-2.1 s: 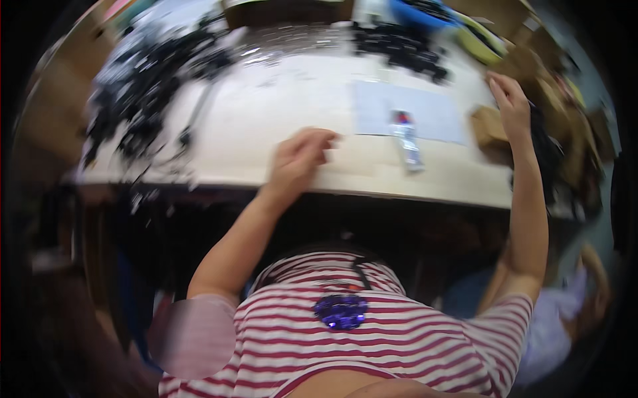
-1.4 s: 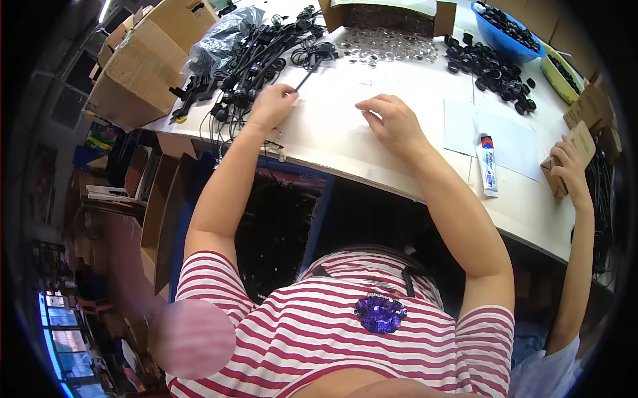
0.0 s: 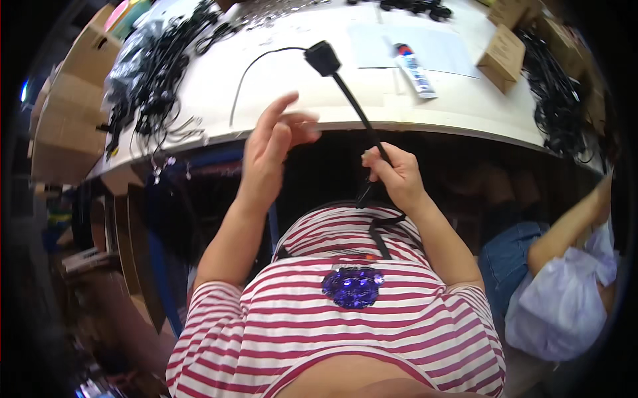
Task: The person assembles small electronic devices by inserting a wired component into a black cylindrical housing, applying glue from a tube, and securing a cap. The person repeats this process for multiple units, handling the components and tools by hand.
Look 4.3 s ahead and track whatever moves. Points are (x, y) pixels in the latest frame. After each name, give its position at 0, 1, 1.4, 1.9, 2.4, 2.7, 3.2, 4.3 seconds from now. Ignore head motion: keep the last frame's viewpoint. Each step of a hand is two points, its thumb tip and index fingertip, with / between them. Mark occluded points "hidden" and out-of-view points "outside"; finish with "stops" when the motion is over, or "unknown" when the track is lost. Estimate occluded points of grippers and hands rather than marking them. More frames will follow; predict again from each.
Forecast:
black gooseneck lamp with cylindrical housing and wired LED: (344, 90) (308, 118) (258, 102) (196, 107) hidden hidden hidden hidden
left hand: (282, 123)/(295, 98) (282, 121)/(297, 85) (205, 117)/(223, 70) (132, 145)/(149, 85) (358, 174)/(356, 142) (345, 171)/(352, 147) (308, 144)/(321, 131) (332, 164)/(336, 161)
right hand: (369, 158)/(367, 162) (351, 190)/(350, 182) (361, 182)/(362, 180) (366, 187)/(363, 182) (336, 167)/(335, 148) (334, 164)/(337, 156) (354, 149)/(346, 146) (357, 182)/(356, 178)

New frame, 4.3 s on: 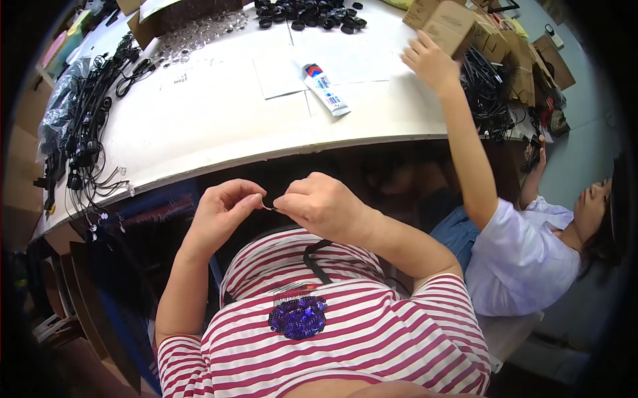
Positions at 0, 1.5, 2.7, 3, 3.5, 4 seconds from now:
left hand: (259, 198)/(263, 194) (262, 199)/(261, 195) (266, 204)/(264, 203) (269, 205)/(272, 205) (274, 200)/(277, 202) (273, 190)/(279, 193)
right hand: (287, 211)/(286, 207) (297, 205)/(295, 200) (284, 202)/(285, 205) (286, 200)/(285, 204) (287, 199)/(285, 203) (292, 193)/(287, 186)

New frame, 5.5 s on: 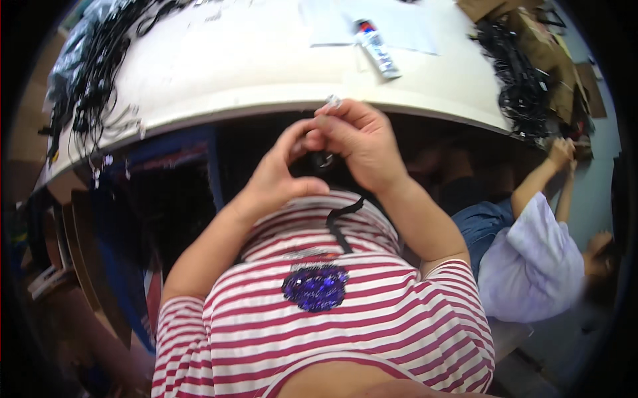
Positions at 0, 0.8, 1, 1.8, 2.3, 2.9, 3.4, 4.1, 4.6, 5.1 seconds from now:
black gooseneck lamp with cylindrical housing and wired LED: (321, 159) (259, 146) (250, 149) (262, 139) (291, 140) (303, 146) (301, 148) (298, 133) (300, 141) (302, 141)
white glue tube: (377, 49) (370, 34) (365, 35) (319, 144) (334, 150) (339, 160) (336, 162) (400, 153) (386, 161) (370, 188)
left hand: (327, 179)/(315, 126) (282, 157)/(275, 137) (275, 160)/(265, 141) (296, 142)/(292, 133) (329, 149)/(322, 131) (342, 152)/(337, 143) (337, 155)/(332, 146) (329, 161)/(330, 137) (324, 172)/(324, 148) (325, 169)/(327, 147)
right hand: (324, 120)/(318, 115) (357, 43)/(381, 35) (351, 41)/(369, 39) (315, 144)/(329, 147) (327, 141)/(338, 143) (332, 146)/(347, 154) (329, 147)/(344, 155) (387, 116)/(381, 148) (359, 126)/(369, 161) (341, 152)/(339, 174)

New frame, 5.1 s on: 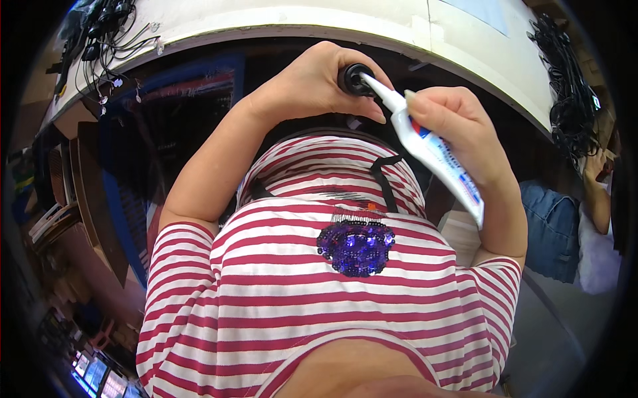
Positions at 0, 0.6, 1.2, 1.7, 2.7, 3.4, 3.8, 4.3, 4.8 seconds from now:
black gooseneck lamp with cylindrical housing and wired LED: (356, 80) (357, 60) (343, 39) (352, 43) (364, 79) (375, 94) (366, 62) (275, 25) (284, 92)
white glue tube: (432, 151) (469, 30) (449, 14) stops
left hand: (376, 117)/(384, 93) (392, 90)/(377, 65) (362, 66)/(368, 18) (394, 52)/outside (376, 70)/(393, 62) (383, 77)/(399, 81) (364, 57)/(379, 39) (265, 46)/(300, 8) (290, 104)/(301, 82)
right hand: (411, 101)/(397, 126) outside/(457, 11) (406, 74)/(410, 84) (334, 107)/(332, 106) (343, 106)/(339, 106) (343, 105)/(340, 104) (352, 118)/(352, 114) outside outside

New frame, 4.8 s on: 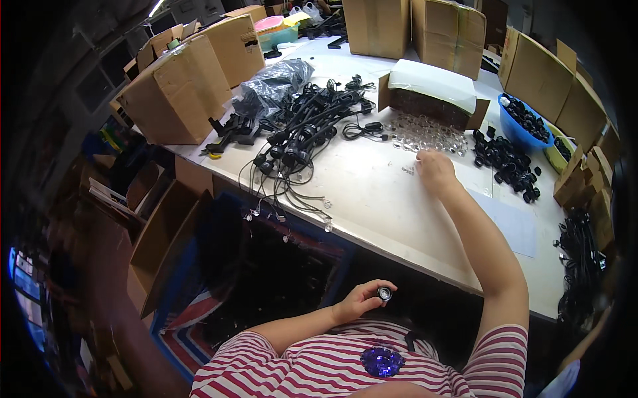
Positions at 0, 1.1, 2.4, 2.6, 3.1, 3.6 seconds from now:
black gooseneck lamp with cylindrical housing and wired LED: (384, 294) (415, 253) (434, 267) (441, 276) (443, 295) (446, 303)
small clear lens: hidden (433, 234) (438, 266) (446, 275) hidden hidden
black ring cap: hidden hidden (508, 209) (465, 273) (453, 296) (456, 304)
left hand: (385, 303)/(396, 290) (413, 265)/(424, 252) (430, 278)/(438, 267) (434, 289)/(443, 279) (438, 305)/(446, 296) (440, 313)/(447, 302)
right hand: (421, 166)/(422, 165) (432, 242)/(432, 231) (506, 220)/(511, 202) (466, 282)/(470, 259) (452, 303)/(456, 283) (449, 316)/(464, 296)

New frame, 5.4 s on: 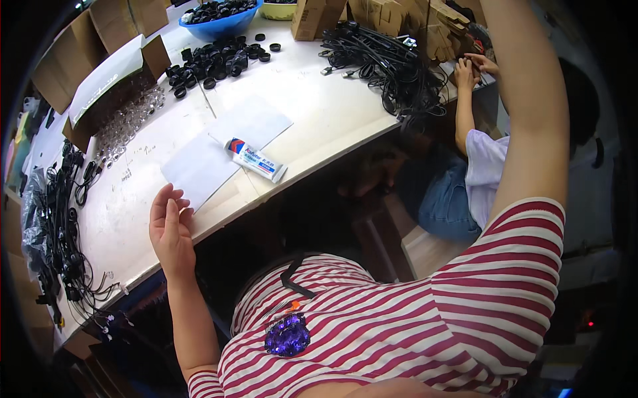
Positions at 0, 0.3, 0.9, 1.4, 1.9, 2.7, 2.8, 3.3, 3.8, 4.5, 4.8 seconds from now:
black gooseneck lamp with cylindrical housing and wired LED: hidden hidden hidden hidden (54, 234) (136, 279) (141, 269) (179, 204) (162, 249) (110, 267) (119, 293)
left hand: (171, 203)/(170, 185) (175, 211)/(175, 195) (196, 205)/(196, 194) (55, 235)/(48, 232) (45, 231)/(47, 240) (56, 277)/(54, 268) (107, 279)/(102, 270) (124, 278)/(122, 236) (157, 277)/(145, 229) (97, 329)/(77, 276) (120, 313)/(105, 262)

